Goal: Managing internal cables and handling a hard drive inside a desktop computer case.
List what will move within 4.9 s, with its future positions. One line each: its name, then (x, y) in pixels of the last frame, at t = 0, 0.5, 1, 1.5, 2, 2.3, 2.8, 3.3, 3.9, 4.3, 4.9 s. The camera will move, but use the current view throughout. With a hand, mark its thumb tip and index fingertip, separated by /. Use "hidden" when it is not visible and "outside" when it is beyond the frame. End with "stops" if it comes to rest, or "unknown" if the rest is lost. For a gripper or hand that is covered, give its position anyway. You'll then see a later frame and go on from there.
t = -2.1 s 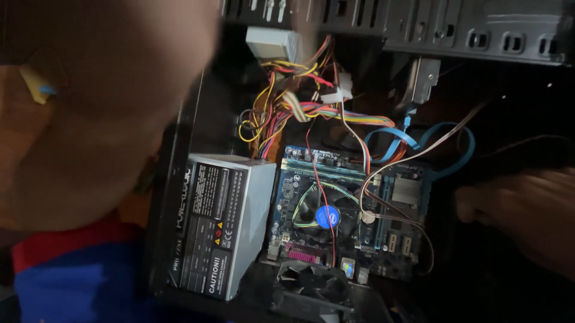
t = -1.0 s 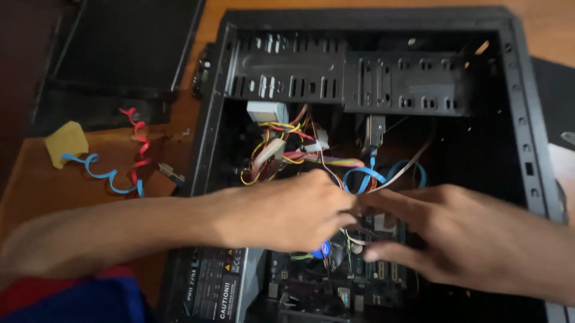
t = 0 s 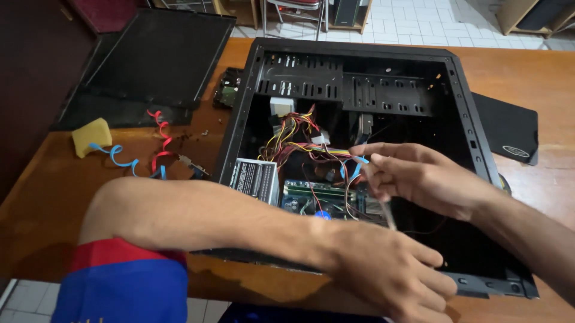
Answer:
multicolored ribbon cable with black connector: (382, 202) (397, 155) (376, 104) (354, 67) (368, 124) (372, 141) (376, 125) (376, 112) (376, 129) (378, 133) (366, 118)
left hand: (437, 307)/(430, 310) (388, 145)/(398, 149) (359, 103)/(332, 123) (362, 47)/(336, 66) (400, 124)/(413, 116) (370, 143)/(350, 148) (360, 116)/(364, 125) (352, 110)/(361, 116) (373, 134)/(380, 132) (376, 133)/(377, 135) (376, 123)/(379, 129)
right hand: (373, 161)/(348, 156) (411, 153)/(398, 163) (422, 159)/(398, 148) (398, 165)/(391, 171) (393, 149)/(376, 134) (386, 154)/(378, 155) (389, 143)/(376, 153) (392, 139)/(381, 126) (386, 146)/(399, 134) (383, 157)/(394, 140) (384, 155)/(385, 140)

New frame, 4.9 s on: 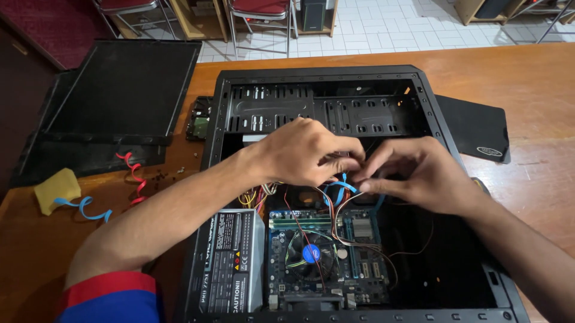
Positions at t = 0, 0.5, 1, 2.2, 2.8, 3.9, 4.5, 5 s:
multicolored ribbon cable with black connector: (340, 159) (332, 161) (333, 169) (355, 209) (342, 223) (286, 197) (292, 206) (279, 199)
left hand: (350, 163)/(355, 167) (352, 168)/(337, 175) (352, 172)/(331, 174) (341, 209)/(346, 190) (325, 219)/(323, 201) (356, 245)/(342, 235) (368, 258)/(353, 250) (367, 245)/(368, 252)
right hand: (363, 197)/(362, 181) (369, 186)/(363, 159) (363, 183)/(360, 178) (395, 224)/(402, 243) (403, 240)/(414, 251) (380, 243)/(381, 251) (385, 251)/(394, 261) (414, 269)/(417, 264)

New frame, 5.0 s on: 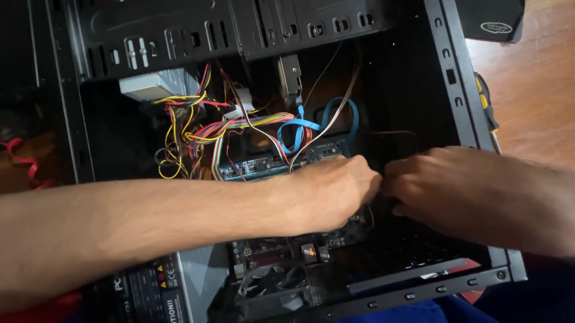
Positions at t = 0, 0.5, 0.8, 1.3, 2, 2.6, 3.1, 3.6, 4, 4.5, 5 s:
multicolored ribbon cable with black connector: (218, 160) (251, 150) (251, 149) (247, 151) (246, 152) (254, 155) (261, 158) (275, 161) (269, 159) (260, 162) (268, 163)
left hand: (341, 196)/(342, 207) (354, 202)/(351, 205) (359, 190)/(357, 192) (357, 185)/(360, 190) (349, 186)/(351, 191) (353, 185)/(363, 191) (352, 189)/(366, 193) (363, 194)/(371, 200) (369, 195)/(367, 210) (372, 198)/(362, 210) (368, 195)/(360, 207)
right hand: (398, 218)/(400, 208) (400, 212)/(381, 198) (394, 211)/(383, 200) (391, 211)/(388, 203) (397, 206)/(405, 202) (396, 208)/(406, 203) (398, 208)/(398, 200) (400, 208)/(413, 199) (401, 207)/(431, 205) (402, 213)/(446, 210) (402, 209)/(447, 208)

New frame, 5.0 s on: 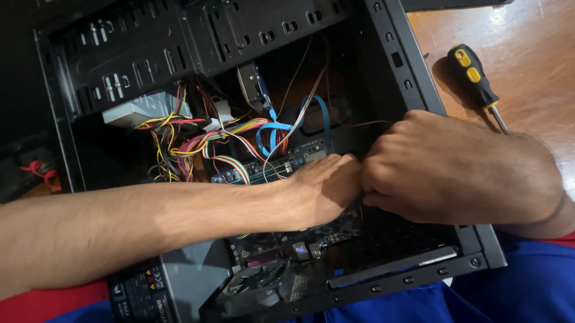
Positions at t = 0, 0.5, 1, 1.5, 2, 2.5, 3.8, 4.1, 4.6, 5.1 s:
multicolored ribbon cable with black connector: (238, 167) (242, 164) (234, 150) (241, 155) (242, 161) (241, 162) (220, 156) (196, 183) (182, 180) (195, 172)
left hand: (346, 187)/(338, 200) (354, 190)/(343, 204) (349, 183)/(337, 191) (337, 192)/(339, 199) (339, 194)/(339, 201) (340, 193)/(341, 206) (312, 187)/(330, 202) (312, 215)/(289, 195) (324, 212)/(309, 204) (330, 206)/(333, 202)
right hand: (370, 199)/(417, 193) (371, 198)/(418, 194) (369, 193)/(411, 197) (368, 198)/(401, 190) (367, 193)/(407, 192) (369, 195)/(407, 192) (367, 194)/(401, 196) (352, 212)/(363, 199) (310, 218)/(367, 210) (349, 215)/(363, 211)

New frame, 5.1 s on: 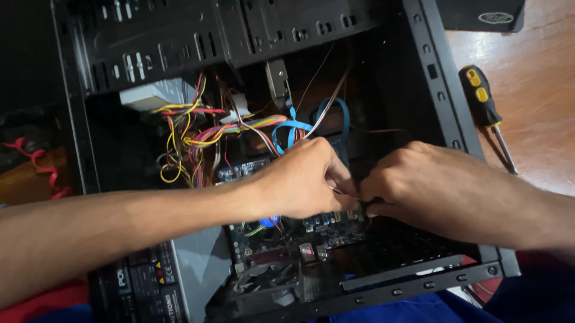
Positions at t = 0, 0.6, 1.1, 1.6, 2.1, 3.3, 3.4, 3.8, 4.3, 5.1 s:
multicolored ribbon cable with black connector: (217, 163) (227, 158) (223, 158) (226, 156) (230, 153) (237, 153) stops
left hand: (356, 207)/(358, 203) (350, 202)/(333, 201) (321, 193)/(326, 205) (333, 187)/(330, 201) (342, 195)/(324, 201) (360, 196)/(338, 196) (359, 192)/(340, 196) (366, 201)/(371, 195) (348, 191)/(339, 198) (344, 190)/(334, 208)
right hand: (371, 218)/(385, 215) (386, 215)/(393, 201) (431, 241)/(416, 207) (428, 232)/(412, 202) (428, 233)/(416, 205) (425, 236)/(413, 211) (425, 237)/(414, 211) (423, 242)/(410, 210) (419, 239)/(405, 206) (420, 243)/(405, 210)

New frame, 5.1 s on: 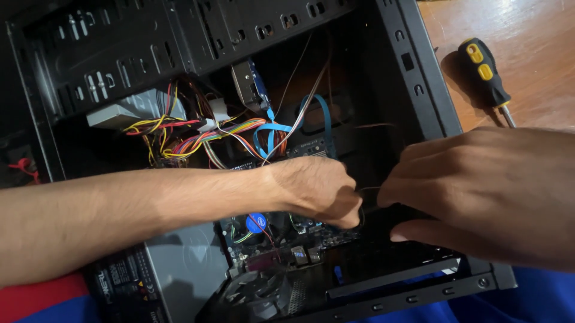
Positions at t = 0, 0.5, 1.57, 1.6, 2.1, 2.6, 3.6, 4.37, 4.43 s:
multicolored ribbon cable with black connector: (215, 158) (214, 158) (209, 150) (209, 150) (310, 193) (212, 166) (214, 179) (235, 186) (235, 186)
left hand: (329, 185)/(317, 205) (338, 195)/(328, 203) (353, 193)/(338, 193) (344, 194)/(333, 193) (287, 186)/(309, 168) (264, 199)/(268, 215) (247, 228)/(251, 242) (273, 161)/(248, 122) (273, 160)/(259, 124)
right hand: (401, 243)/(384, 208) (401, 242)/(387, 208) (386, 232)/(402, 217) (385, 230)/(399, 217) (393, 205)/(378, 199) (368, 185)/(353, 188) (408, 154)/(378, 145) (381, 129)/(356, 120) (378, 129)/(354, 119)

